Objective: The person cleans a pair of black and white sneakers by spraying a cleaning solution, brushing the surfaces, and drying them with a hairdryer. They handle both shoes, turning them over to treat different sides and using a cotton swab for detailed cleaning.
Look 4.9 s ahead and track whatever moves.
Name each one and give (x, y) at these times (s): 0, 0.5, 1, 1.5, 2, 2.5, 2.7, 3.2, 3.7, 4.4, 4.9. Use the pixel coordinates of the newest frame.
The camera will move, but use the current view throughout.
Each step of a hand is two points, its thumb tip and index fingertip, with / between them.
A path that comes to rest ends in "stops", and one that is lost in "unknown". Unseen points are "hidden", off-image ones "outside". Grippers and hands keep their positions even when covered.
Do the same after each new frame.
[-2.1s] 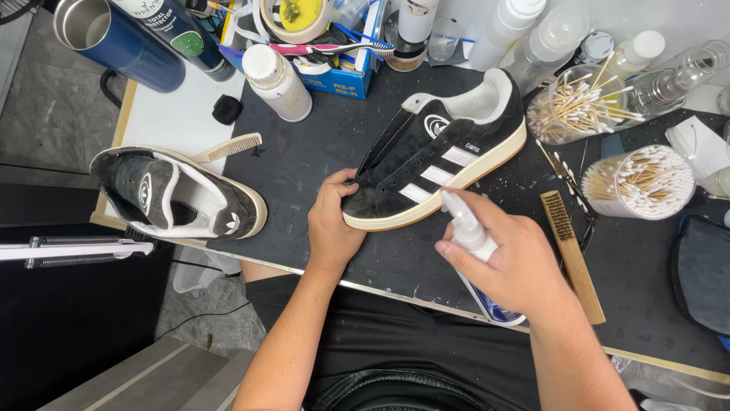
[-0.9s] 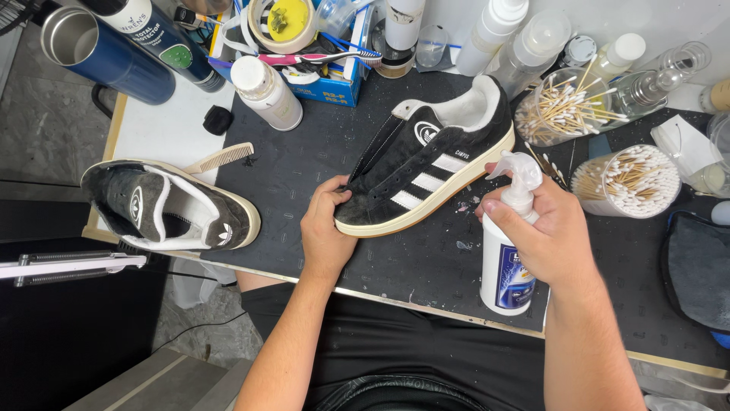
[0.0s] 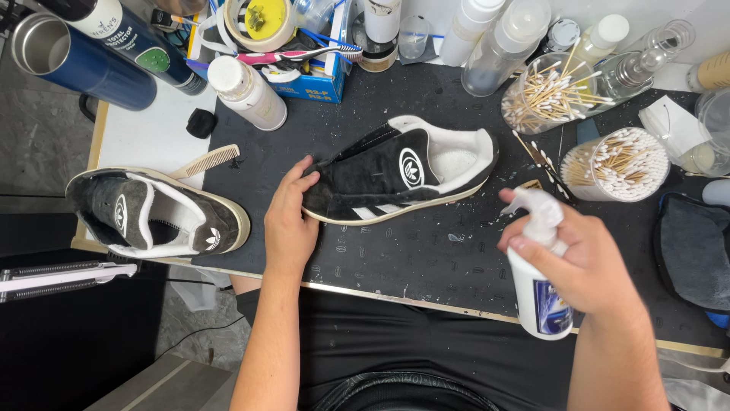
black sneaker with white stripes: (399, 174) (406, 173) (411, 174) (409, 181) (399, 187) (395, 194) (391, 196) (385, 199) (389, 195) (393, 203) (396, 197)
white spray bottle with blue label: (540, 268) (535, 282) (556, 279) (566, 303) (528, 293) (554, 299) (551, 298) (542, 301) (545, 286) stops
left hand: (316, 197)/(314, 176) (318, 223)/(331, 179) (448, 215)/(455, 196) (425, 212)/(429, 205) (421, 204)/(427, 203) (415, 212)/(420, 212) (411, 215)/(417, 214) (404, 219)/(410, 217) (406, 218)/(412, 216) (412, 231)/(414, 227) (430, 255)/(440, 224)
right hand: (513, 244)/(505, 204) (493, 263)/(491, 230) (525, 247)/(521, 214) (526, 281)/(522, 246) (503, 302)/(505, 256) (513, 284)/(522, 240) (512, 286)/(520, 242) (505, 296)/(506, 249) (514, 294)/(513, 250) stops

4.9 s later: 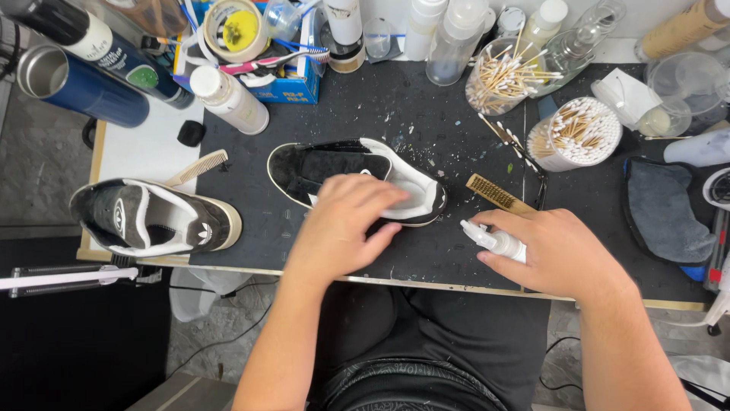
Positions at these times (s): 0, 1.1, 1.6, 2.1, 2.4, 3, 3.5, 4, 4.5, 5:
black sneaker with white stripes: (356, 178) (393, 173) (381, 175) (385, 177) (385, 177) (383, 176) (387, 178) (388, 177) (391, 174) (400, 173)
white spray bottle with blue label: (504, 245) (480, 248) (444, 256) (405, 275) (392, 281) (442, 254) (474, 238) (504, 236) (504, 233) (678, 219)
left hand: (393, 229)/(398, 199) (367, 163)/(371, 174) (358, 162)/(364, 168) (364, 162)/(367, 170) (365, 163)/(370, 170) (369, 166)/(371, 172) (371, 168)/(372, 175) (365, 165)/(371, 171) (363, 160)/(369, 165) (380, 191)/(379, 190)
right hand: (480, 260)/(474, 220) (437, 219)/(440, 188) (390, 244)/(392, 206) (365, 289)/(355, 249) (356, 295)/(348, 257) (389, 259)/(388, 215) (425, 220)/(424, 184) (453, 208)/(459, 179) (464, 208)/(465, 171) (713, 184)/(702, 172)

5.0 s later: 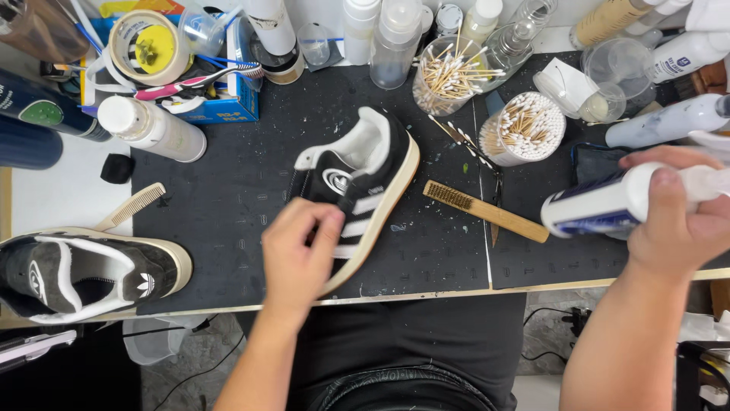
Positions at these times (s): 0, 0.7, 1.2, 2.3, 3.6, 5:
black sneaker with white stripes: (356, 194) (360, 197) (361, 186) (337, 179) (329, 171) (329, 168)
white spray bottle with blue label: (627, 201) (589, 188) stops
wooden-handled brush: (486, 211) (486, 211) (478, 200) (383, 154) (298, 260) (464, 226)
left hand: (338, 215)/(336, 214) (400, 224)/(385, 194) (390, 202)/(388, 190) (319, 141)/(335, 131) (314, 243)/(259, 216) (294, 265)/(295, 208)
right hand: (656, 177)/(646, 164) (631, 207)/(637, 178) (489, 224)/(499, 201) (405, 179)/(409, 156) (356, 263)/(348, 237) (484, 243)/(490, 216)

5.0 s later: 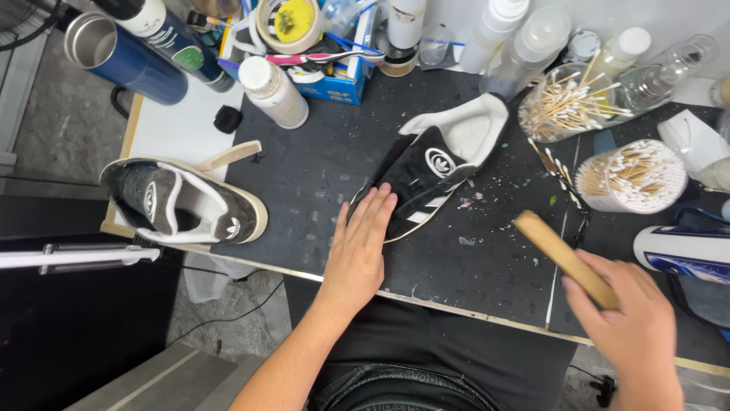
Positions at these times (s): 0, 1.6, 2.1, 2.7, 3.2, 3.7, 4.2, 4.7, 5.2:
black sneaker with white stripes: (431, 166) (429, 178) (428, 175) (424, 204) (434, 193) (438, 169) (416, 173) (418, 170) (406, 176)
wooden-handled brush: (567, 260) (628, 310) stops
pink and white hairdryer: hidden hidden (579, 245) (567, 246) (557, 259) (545, 207) (574, 171) (574, 172) (524, 188)
left hand: (368, 248)/(390, 194) (407, 153)/(417, 165) (407, 150)/(408, 131) (445, 227)/(446, 205) (446, 201)/(436, 209) (414, 171)/(392, 137) (368, 230)/(334, 182) (373, 218)/(342, 186) (373, 218)/(342, 185)
right hand: (566, 283)/(581, 257) (707, 336)/outside (564, 301)/(579, 282) (546, 301)/(560, 268) (523, 294)/(530, 274) (513, 259)/(527, 219) (550, 242)/(558, 193) (543, 246)/(547, 209) (529, 261)/(505, 222)

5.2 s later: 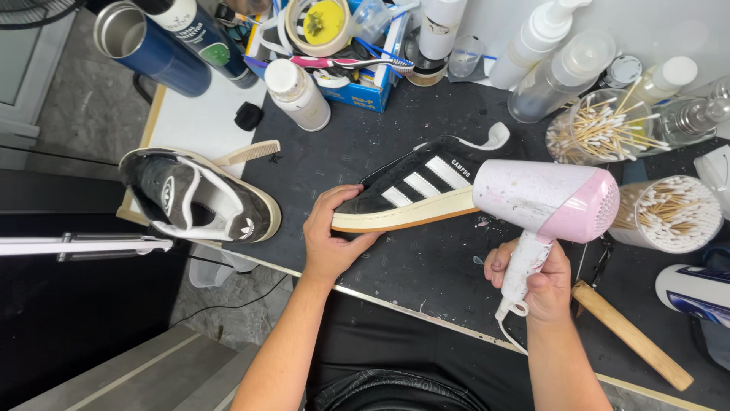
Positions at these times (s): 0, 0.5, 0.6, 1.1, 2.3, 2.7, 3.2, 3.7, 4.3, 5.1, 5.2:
black sneaker with white stripes: (422, 185) (429, 179) (434, 180) (438, 181) (416, 182) (449, 177) (426, 183) (463, 185) (478, 237) (450, 169) (447, 172)
pink and white hairdryer: (544, 205) (525, 215) (526, 216) (534, 218) (568, 191) (604, 192) (586, 182) (633, 192) (633, 245) (582, 203) (582, 197)
left hand: (384, 226)/(355, 190) (386, 231)/(347, 192) (391, 237)/(363, 203) (389, 235)/(392, 207) (463, 243)/(481, 181) (415, 227)/(412, 165) (469, 226)/(491, 162) (440, 242)/(394, 158) (441, 174)/(518, 161) (423, 220)/(439, 164) (433, 222)/(456, 176)
right hand: (544, 282)/(521, 238) (546, 292)/(509, 271) (545, 294)/(507, 276) (549, 296)/(511, 278) (564, 266)/(535, 243) (570, 259)/(561, 230) (591, 257)/(557, 206) (582, 249)/(611, 215) (583, 284)/(597, 259) (555, 256)/(550, 214) (553, 254)/(549, 209)

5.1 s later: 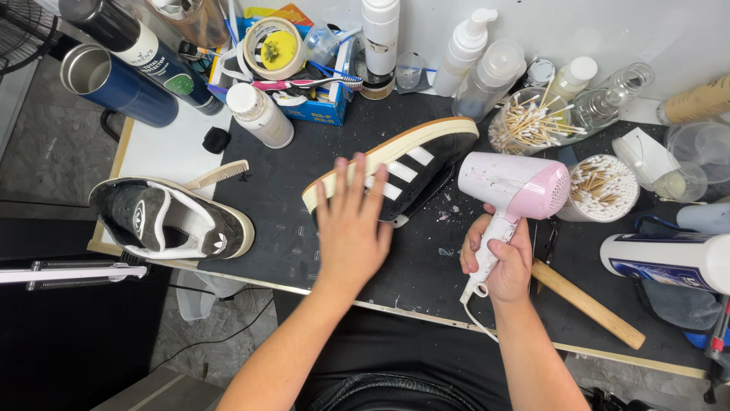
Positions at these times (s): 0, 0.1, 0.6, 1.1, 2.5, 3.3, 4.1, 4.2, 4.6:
pink and white hairdryer: (513, 191) (512, 185) (513, 185) (519, 177) (524, 177) (509, 183) (462, 213) (473, 209) (512, 191)
left hand: (380, 220)/(385, 167) (389, 221)/(401, 176) (392, 226)/(398, 184) (425, 163)/(425, 120) (379, 152)/(385, 140) (379, 159)/(381, 133) (342, 239)/(351, 217) (327, 237)/(333, 221) (346, 227)/(343, 203)
right hand: (497, 239)/(490, 204) (494, 238)/(487, 199) (498, 242)/(488, 200) (520, 231)/(493, 196) (514, 232)/(497, 195) (506, 238)/(484, 203) (481, 264)/(451, 225) (486, 261)/(455, 225) (495, 243)/(486, 206)

